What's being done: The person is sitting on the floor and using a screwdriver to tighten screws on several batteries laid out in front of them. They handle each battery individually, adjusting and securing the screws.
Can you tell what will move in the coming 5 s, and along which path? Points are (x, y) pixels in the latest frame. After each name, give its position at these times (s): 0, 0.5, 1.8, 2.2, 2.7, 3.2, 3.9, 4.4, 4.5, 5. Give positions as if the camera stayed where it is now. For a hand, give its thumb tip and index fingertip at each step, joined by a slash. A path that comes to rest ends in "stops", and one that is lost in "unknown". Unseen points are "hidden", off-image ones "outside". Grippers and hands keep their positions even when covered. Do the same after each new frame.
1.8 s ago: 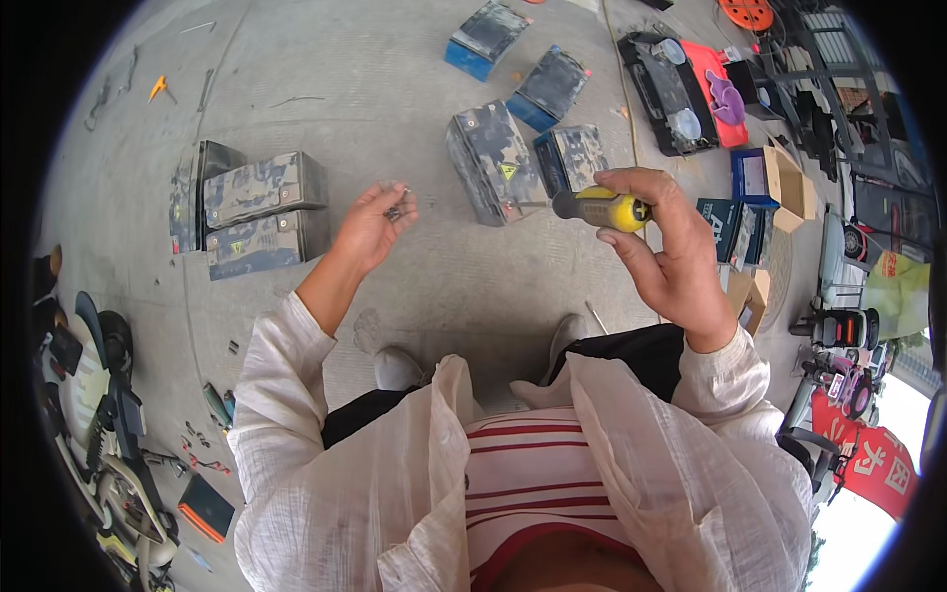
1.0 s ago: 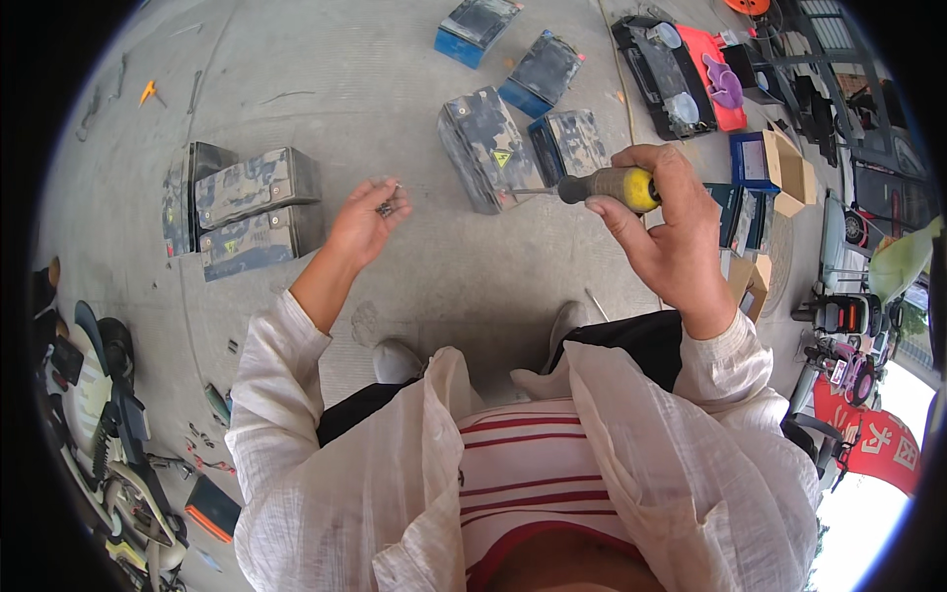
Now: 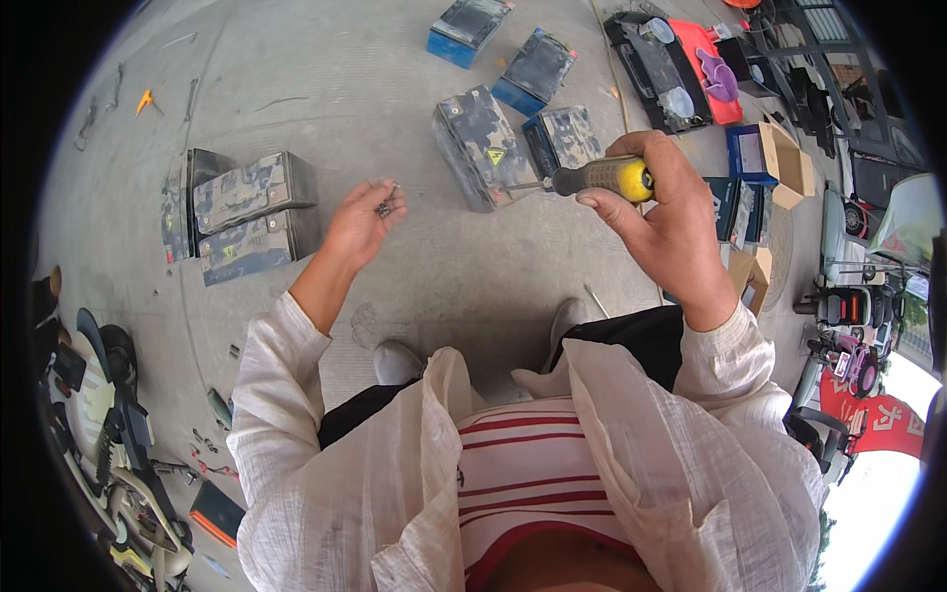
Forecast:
yellow and black screwdriver: (587, 179) (581, 192) (588, 172) (585, 176) (584, 183) (576, 192) (581, 163) stops
handful of small metal screws: (383, 209) (386, 205) (386, 205) (390, 203) (393, 204) (393, 204) (399, 189) (393, 175) stops
left hand: (387, 182)/(390, 182) (387, 175)/(392, 180) (386, 176)/(391, 180) (391, 175)/(395, 180) (394, 173)/(399, 180) (395, 174)/(400, 178) (389, 158)/(398, 162) (375, 146)/(387, 151) stops
right hand: (589, 193)/(612, 145) (569, 211)/(608, 164) (579, 190)/(627, 151) (579, 195)/(615, 149) (574, 206)/(608, 158) (564, 216)/(602, 163) (653, 178)/(660, 144) (654, 177)/(660, 143) (652, 179)/(663, 144) (646, 179)/(657, 144)

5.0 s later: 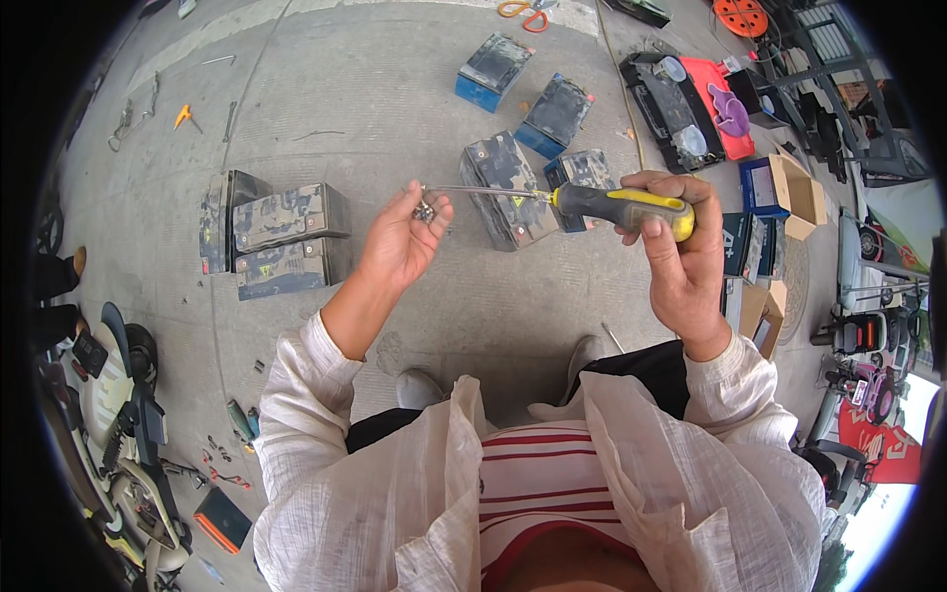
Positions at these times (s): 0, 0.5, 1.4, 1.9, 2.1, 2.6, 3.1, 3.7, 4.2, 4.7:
yellow and black screwdriver: (587, 201) (561, 159) (536, 88) (543, 104) (542, 98) (504, 92) (524, 100) (527, 94) (522, 92) (531, 82)
handful of small metal screws: (423, 212) (423, 194) (456, 180) (464, 185) hidden hidden hidden (471, 167) (436, 178) (424, 171)
left hand: (412, 182)/(420, 188) (414, 163)/(420, 171) (463, 178)/(465, 166) (473, 184)/(469, 167) (465, 182)/(459, 161) (483, 158)/(483, 149) (496, 160)/(494, 149) (481, 167)/(475, 152) (415, 161)/(431, 154) (383, 162)/(419, 145)
right hand: (645, 220)/(655, 188) (613, 165)/(632, 135) (540, 104)/(531, 69) (553, 121)/(539, 92) (552, 114)/(544, 85) (507, 100)/(508, 63) (533, 90)/(537, 58) (522, 91)/(542, 58) stops

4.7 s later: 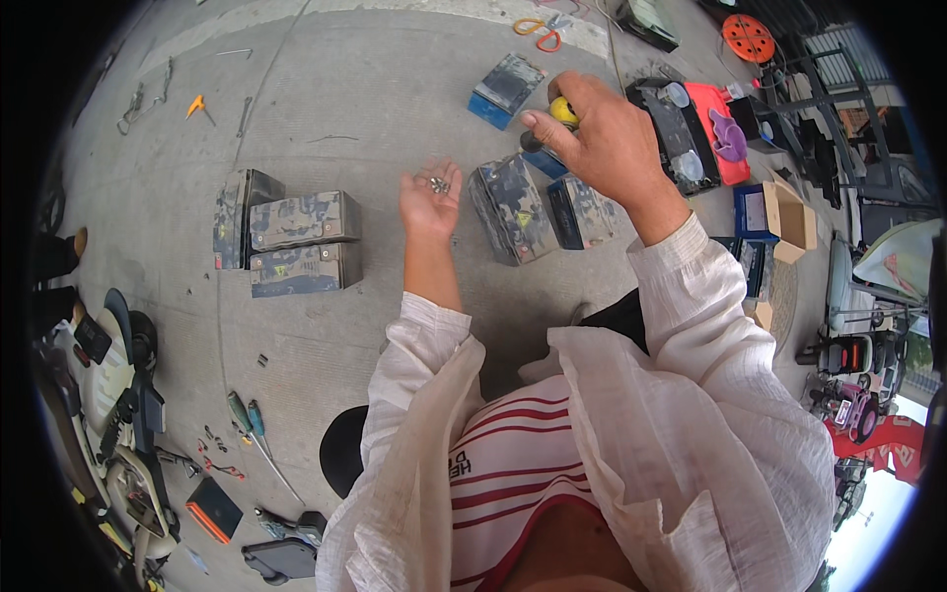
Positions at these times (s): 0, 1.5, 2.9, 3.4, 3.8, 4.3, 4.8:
left hand: (400, 174)/(434, 159) (536, 154)/(527, 131) (543, 158)/(530, 133) (545, 159)/(531, 137) (540, 156)/(529, 131) stops
right hand: (541, 122)/(558, 95) (558, 131)/(575, 100) (566, 131)/(569, 98) (552, 140)/(558, 102) (542, 137)/(557, 103) (558, 127)/(569, 98) (562, 120)/(570, 92)

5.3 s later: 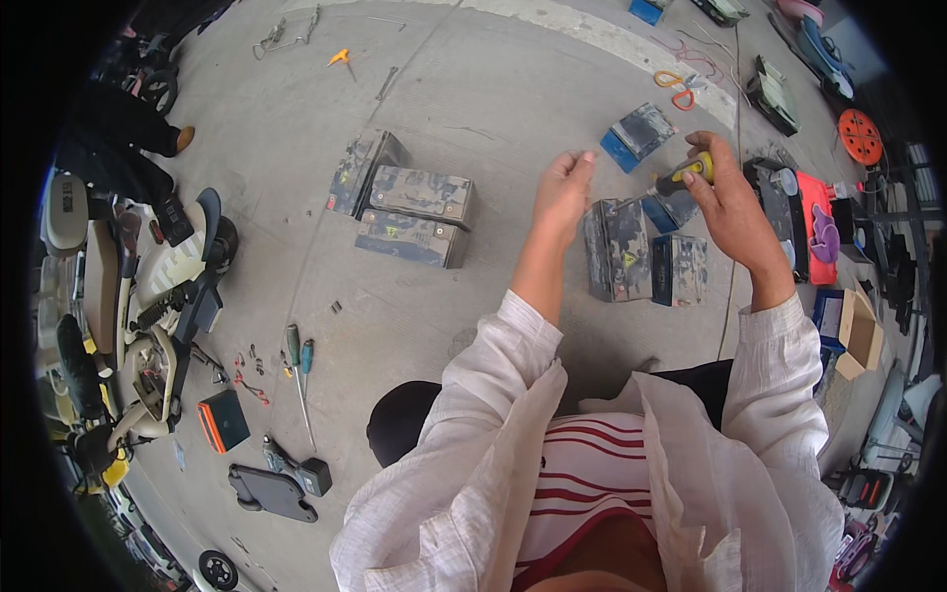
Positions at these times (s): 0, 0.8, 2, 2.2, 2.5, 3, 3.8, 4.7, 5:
handful of small metal screws: hidden hidden hidden hidden hidden hidden (527, 199) (552, 214) (550, 206)
dusty camouflage-patterned battery: (410, 238) (399, 246) (522, 259) (526, 258) (526, 256) (556, 231) (594, 234) stops
left hand: (591, 155)/(598, 159) (337, 230)/(358, 244) (464, 218)/(477, 239) (467, 216)/(472, 237) (473, 218)/(486, 239) (539, 192)/(522, 208) (516, 183)/(527, 172) (543, 194)/(551, 185) (538, 186)/(543, 184)
right hand: (683, 169)/(699, 148) (672, 189)/(688, 163) (671, 199)/(680, 169) (672, 202)/(685, 167) (663, 194)/(686, 163) (669, 193)/(674, 150) (661, 186)/(680, 154) (659, 191)/(674, 162) (659, 185)/(671, 156)

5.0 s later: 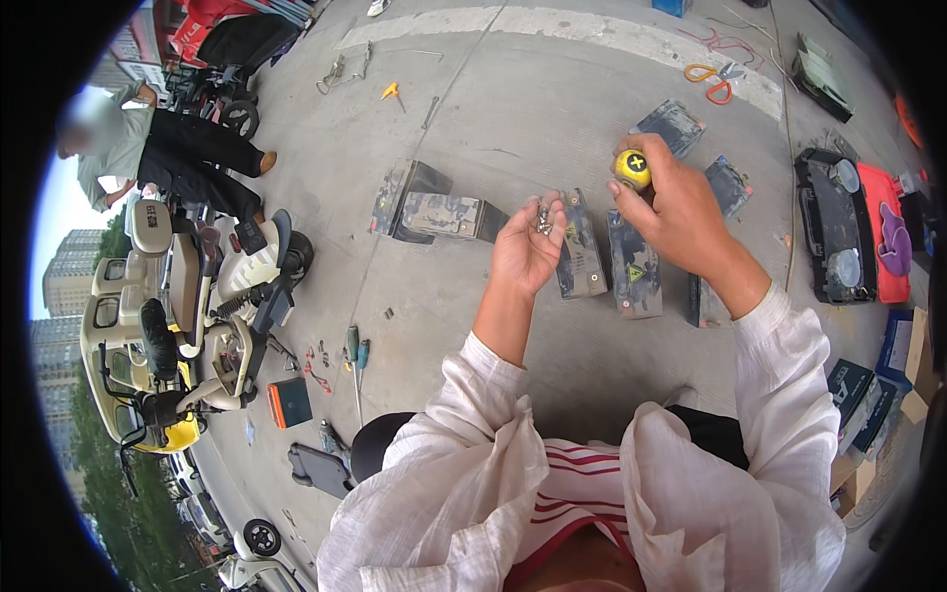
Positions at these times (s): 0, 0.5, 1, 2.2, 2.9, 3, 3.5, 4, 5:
yellow and black screwdriver: (630, 172) (649, 136) (679, 143) (695, 155) (697, 167) (693, 181) (621, 255) (602, 273) (581, 264)
handful of small metal screws: (543, 222) (531, 217) (515, 201) (513, 205) (533, 218) (544, 231) (581, 275) (578, 278) hidden
left hand: (529, 202)/(535, 200) (515, 195)/(526, 192) (491, 177)/(500, 172) (485, 180)/(500, 177) (521, 189)/(530, 186) (552, 208)/(556, 210) (584, 281)/(589, 277) (587, 287)/(594, 279) (599, 279)/(589, 283)
right hand: (613, 188)/(628, 153) (703, 131)/(704, 85) (767, 133)/(748, 100) (788, 148)/(771, 117) (774, 149)/(753, 129) (758, 154)/(745, 128) (620, 271)/(611, 227) (602, 290)/(589, 247) (601, 288)/(567, 241)

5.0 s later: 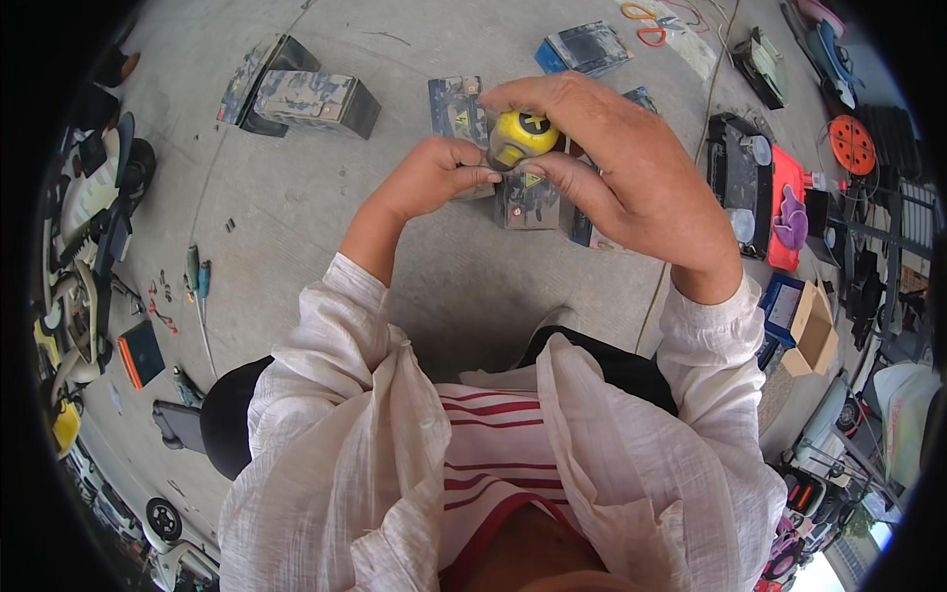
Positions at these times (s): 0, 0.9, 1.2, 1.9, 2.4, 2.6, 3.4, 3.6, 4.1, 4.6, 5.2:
yellow and black screwdriver: (515, 139) (525, 128) (534, 126) (527, 135) (541, 141) (543, 135) (538, 134) (550, 131) (555, 148) (545, 142) (554, 147)
left hand: (495, 175)/(479, 178) (495, 176)/(478, 180) (493, 174)/(487, 174) (490, 177)/(491, 172) (490, 182)/(492, 177) (491, 181)/(492, 176) (492, 180)/(497, 174) (488, 173)/(495, 167) (402, 102)/(427, 94) (409, 111)/(420, 98) (417, 111)/(429, 103)
right hand: (534, 176)/(504, 103) (529, 161)/(525, 80) (535, 154)/(525, 76) (530, 183)/(532, 100) (537, 166)/(531, 87) (546, 158)/(539, 84) (527, 180)/(540, 100) (546, 152)/(556, 81) (529, 182)/(546, 109) stops

